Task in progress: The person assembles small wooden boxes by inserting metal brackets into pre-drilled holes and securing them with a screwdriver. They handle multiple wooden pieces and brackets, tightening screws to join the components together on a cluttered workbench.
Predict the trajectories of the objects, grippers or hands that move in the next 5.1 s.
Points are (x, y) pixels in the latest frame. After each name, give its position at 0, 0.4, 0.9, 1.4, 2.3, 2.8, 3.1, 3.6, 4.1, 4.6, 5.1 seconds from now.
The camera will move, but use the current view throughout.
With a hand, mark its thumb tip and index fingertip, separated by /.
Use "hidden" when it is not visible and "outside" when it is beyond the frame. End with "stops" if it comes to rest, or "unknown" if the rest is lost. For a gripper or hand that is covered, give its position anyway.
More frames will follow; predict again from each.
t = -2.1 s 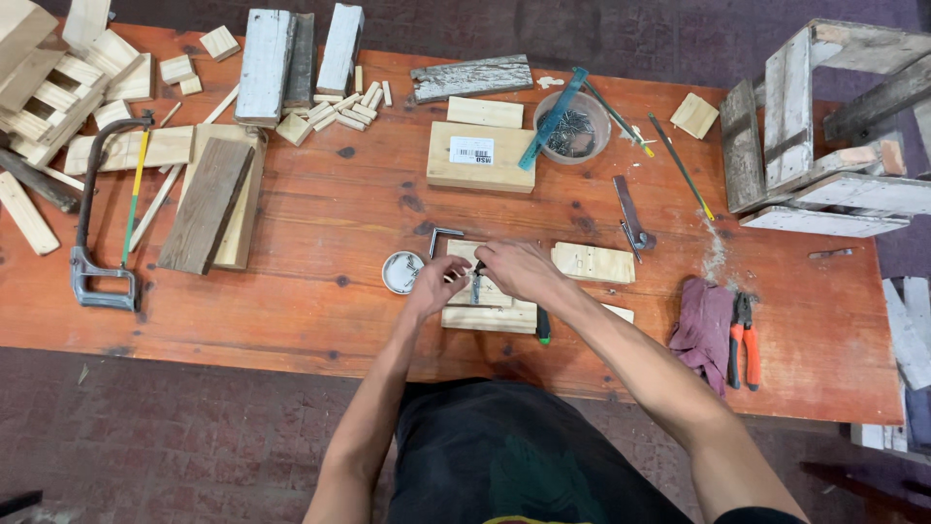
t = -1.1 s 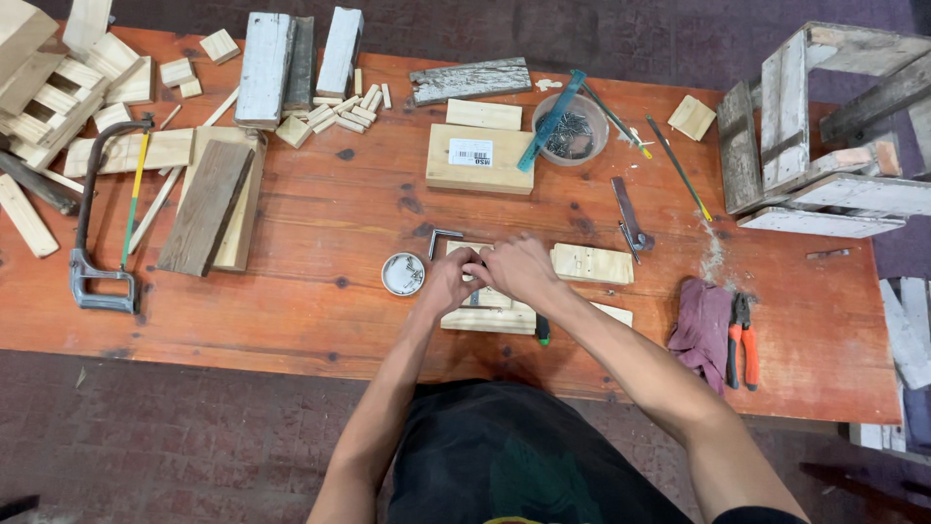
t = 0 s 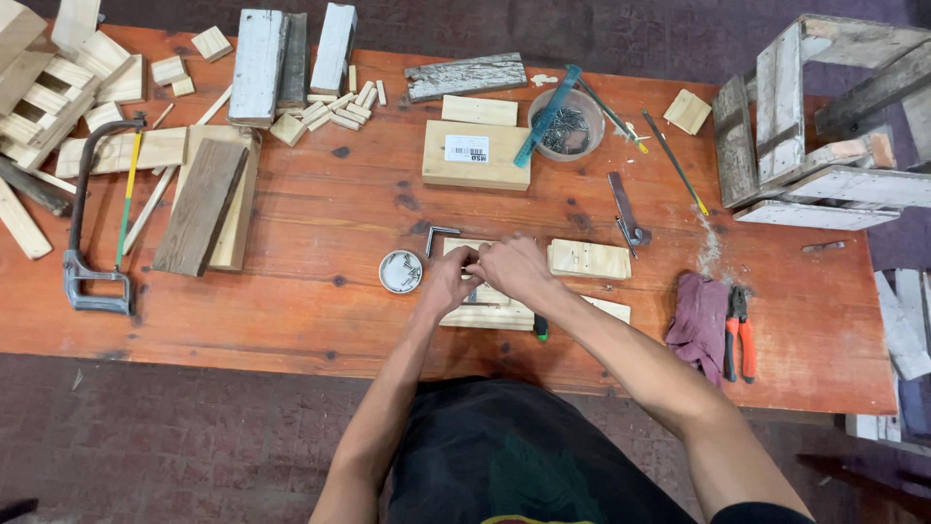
left hand: (483, 275)/(478, 263) (483, 277)/(482, 271) (494, 273)/(486, 268) (488, 273)/(479, 267) (481, 270)/(476, 265) (472, 270)/(471, 269) (472, 271)/(468, 281) (483, 273)/(481, 264) (474, 272)/(474, 267) (481, 271)/(472, 261) (472, 268)/(462, 263)
right hand: (479, 267)/(493, 261) (480, 271)/(483, 260) (478, 276)/(482, 254) (472, 258)/(493, 266) (473, 262)/(489, 264) (475, 270)/(482, 246) (473, 272)/(474, 251) (472, 266)/(497, 273) (475, 264)/(477, 254) (462, 255)/(480, 258) (472, 261)/(469, 240)

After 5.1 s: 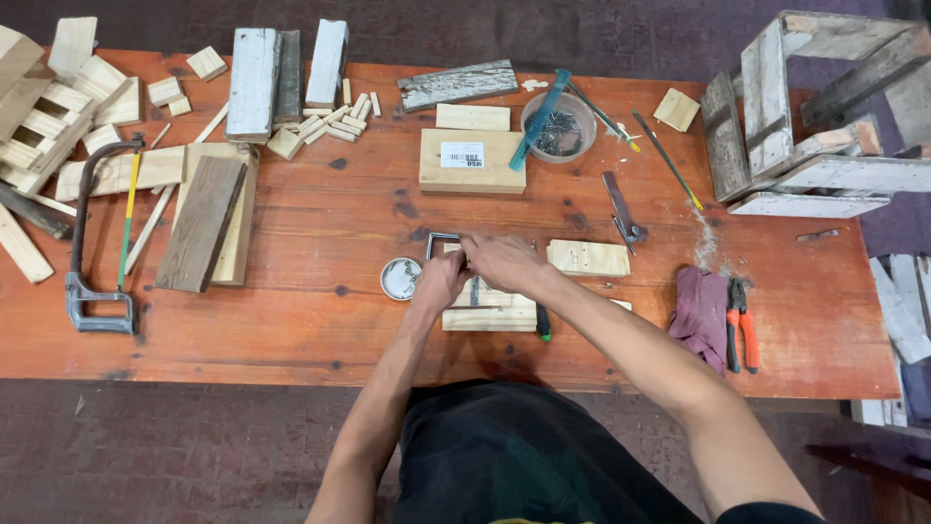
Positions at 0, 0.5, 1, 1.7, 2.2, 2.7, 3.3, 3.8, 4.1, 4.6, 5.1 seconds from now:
right hand: (471, 265)/(467, 245) (459, 265)/(478, 262) (461, 267)/(482, 264) (469, 276)/(478, 273) (475, 283)/(476, 271) (479, 267)/(490, 268) (467, 271)/(485, 264) (490, 266)/(489, 267) (484, 267)/(493, 267) (462, 272)/(484, 265) (479, 272)/(488, 267)

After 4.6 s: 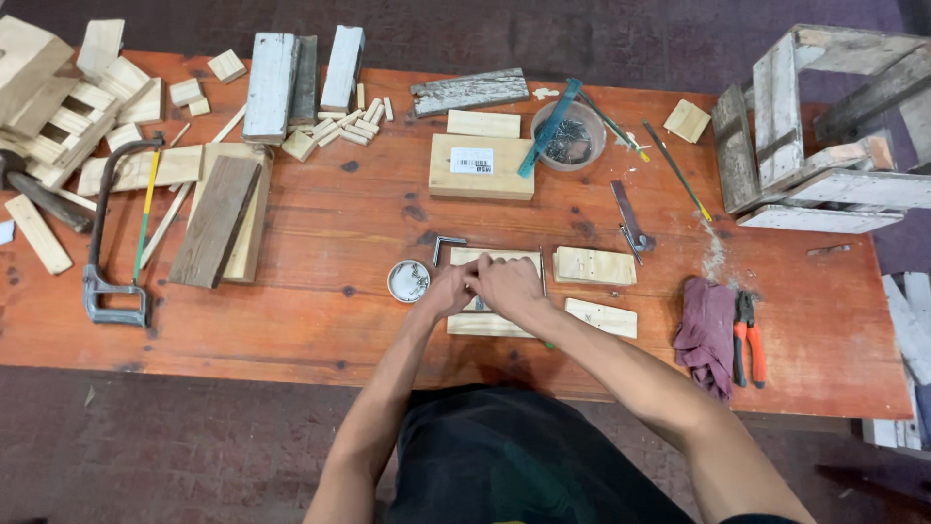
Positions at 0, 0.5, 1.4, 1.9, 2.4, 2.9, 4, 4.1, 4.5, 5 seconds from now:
black and yellow screwdriver: (477, 279) (475, 278) (477, 286) (494, 284) (514, 282) (554, 282) (528, 274) stops
left hand: (476, 286)/(480, 283) (486, 282)/(479, 278) (484, 292)/(482, 287) (475, 286)/(471, 288) (459, 284)/(457, 278) (473, 324)/(459, 278) (476, 319)/(465, 282) (478, 318)/(468, 280) (477, 326)/(475, 286) (468, 340)/(475, 297)
right hand: (470, 278)/(492, 271) (486, 278)/(496, 274) (482, 287)/(490, 278) (476, 273)/(495, 283) (528, 278)/(542, 292) (571, 296)/(562, 314) (531, 287)/(534, 288) (527, 290)/(528, 288) (515, 326)/(529, 287) (496, 343)/(501, 302)

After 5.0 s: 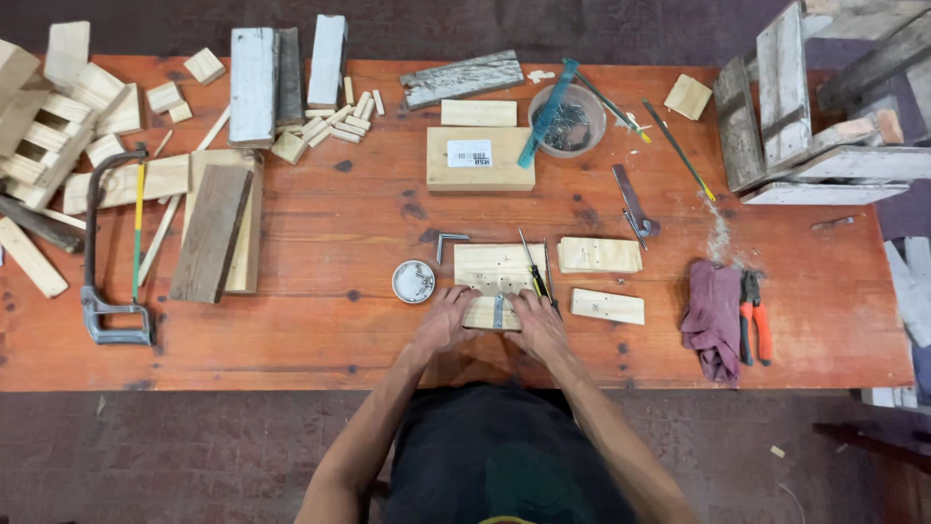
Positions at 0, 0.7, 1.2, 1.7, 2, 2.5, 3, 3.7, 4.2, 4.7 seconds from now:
wooden block with attached bracket: (495, 311) (621, 300) (624, 310) (601, 310) stops
thin drilled wooden slat: (608, 306) (594, 311) (578, 296) (518, 304) (505, 310) (495, 312) (491, 310) (491, 310) (506, 315) (506, 315)
metal L-bracket: (445, 239) (445, 239) (445, 239) (445, 239) (445, 239) (445, 239) (444, 241) (471, 266) (498, 309) (497, 309)
left hand: (477, 337)/(481, 294) (571, 320)/(581, 284) (553, 313)/(553, 283) (494, 324)/(492, 292) (484, 329)/(482, 296) (468, 300)/(463, 283) (435, 262)/(429, 266) (457, 284)/(459, 283) (497, 325)/(490, 330) (494, 324)/(486, 336)
right hand: (506, 339)/(508, 297) (626, 328)/(641, 290) (630, 333)/(638, 298) (614, 332)/(616, 296) (593, 319)/(605, 307) (511, 326)/(514, 318) (508, 329)/(511, 315) (509, 312)/(509, 296) (493, 297)/(487, 291) (491, 296)/(487, 290)

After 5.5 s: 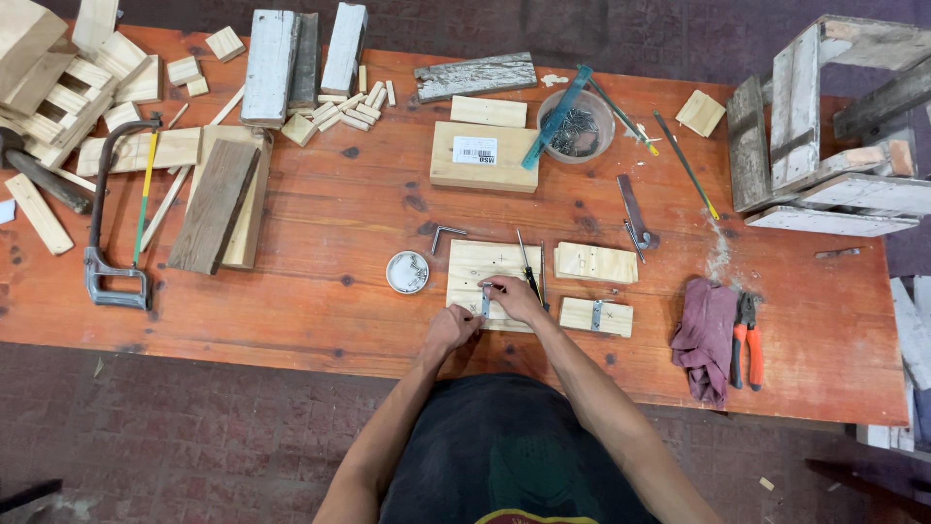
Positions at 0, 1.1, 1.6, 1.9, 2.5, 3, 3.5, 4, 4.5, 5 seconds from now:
black and yellow screwdriver: (527, 269) (527, 269) (527, 269) (527, 269) (526, 269) (527, 269) (529, 267) (539, 260) (495, 284) (490, 283)
thin drilled wooden slat: (496, 310) (498, 304) (494, 304) (474, 302) (491, 305) stops
left hand: (483, 320)/(475, 333) (404, 285)/(407, 279) (414, 284)/(412, 282) (414, 282)/(407, 283) (427, 269)/(428, 268) (476, 299)/(482, 291) stops
right hand: (483, 290)/(479, 283) (447, 305)/(442, 299) (460, 309)/(455, 308) (473, 311)/(471, 313) (530, 284)/(542, 280) (526, 284)/(542, 272) (531, 280)/(543, 275) (538, 266)/(546, 257) (504, 291)/(500, 279) (501, 286)/(494, 281)

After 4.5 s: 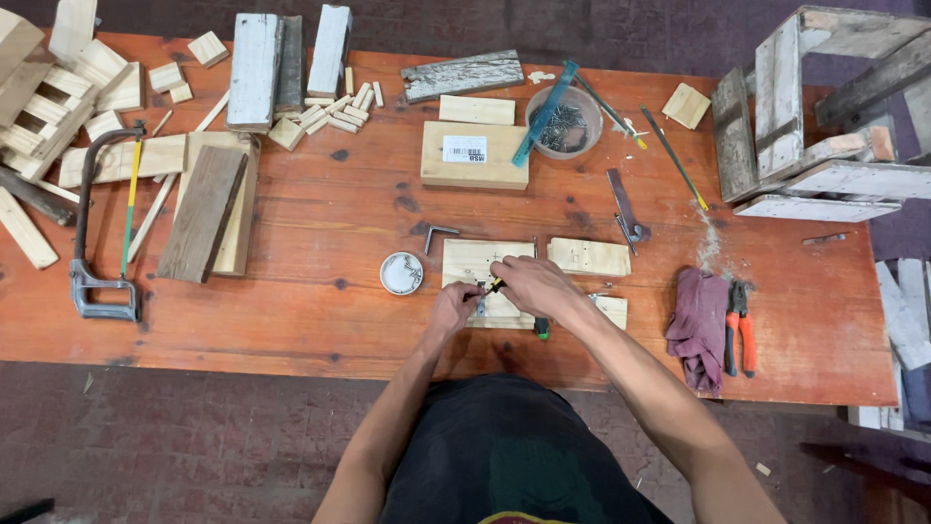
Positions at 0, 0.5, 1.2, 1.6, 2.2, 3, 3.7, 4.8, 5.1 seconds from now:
black and yellow screwdriver: (496, 284) (491, 283) (486, 284) (483, 281) (477, 281) (481, 281) hidden (480, 283) (480, 281)
right hand: (505, 291)/(501, 279) (501, 286)/(495, 281) (492, 289)/(497, 276) (489, 291)/(494, 277) (489, 288)/(489, 269) (486, 291)/(490, 273) (477, 284)/(490, 272) (493, 284)/(498, 279) (489, 273)/(501, 277)

